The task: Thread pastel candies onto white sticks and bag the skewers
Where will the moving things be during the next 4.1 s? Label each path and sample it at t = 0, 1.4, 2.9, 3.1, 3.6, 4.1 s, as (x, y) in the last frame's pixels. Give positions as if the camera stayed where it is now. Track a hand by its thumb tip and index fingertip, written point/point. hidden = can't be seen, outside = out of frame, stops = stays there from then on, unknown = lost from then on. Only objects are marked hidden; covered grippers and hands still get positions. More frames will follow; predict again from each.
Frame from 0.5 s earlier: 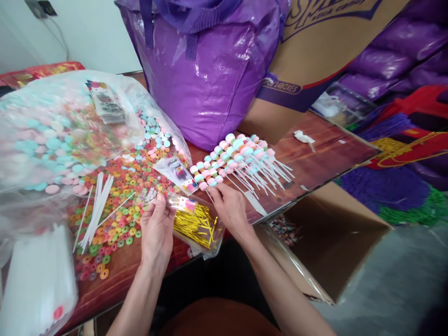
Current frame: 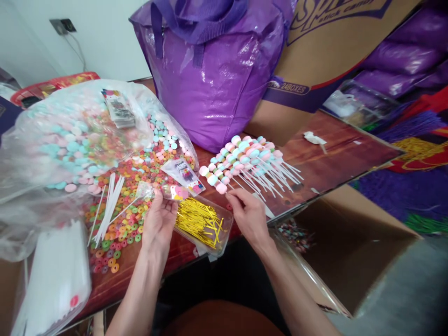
pastel candy skewer: (219, 187) (205, 215) (191, 214) (191, 218) (190, 214) (190, 210)
left hand: (159, 191)/(162, 191) (179, 193)/(183, 195) (185, 199)/(189, 201) (176, 195)/(182, 198) (183, 198)/(191, 202) (168, 194)/(186, 194)
right hand: (228, 195)/(224, 200) (219, 220)/(211, 224) (204, 221)/(196, 226) (199, 224)/(197, 235) (196, 219)/(194, 228) (199, 216)/(196, 226)

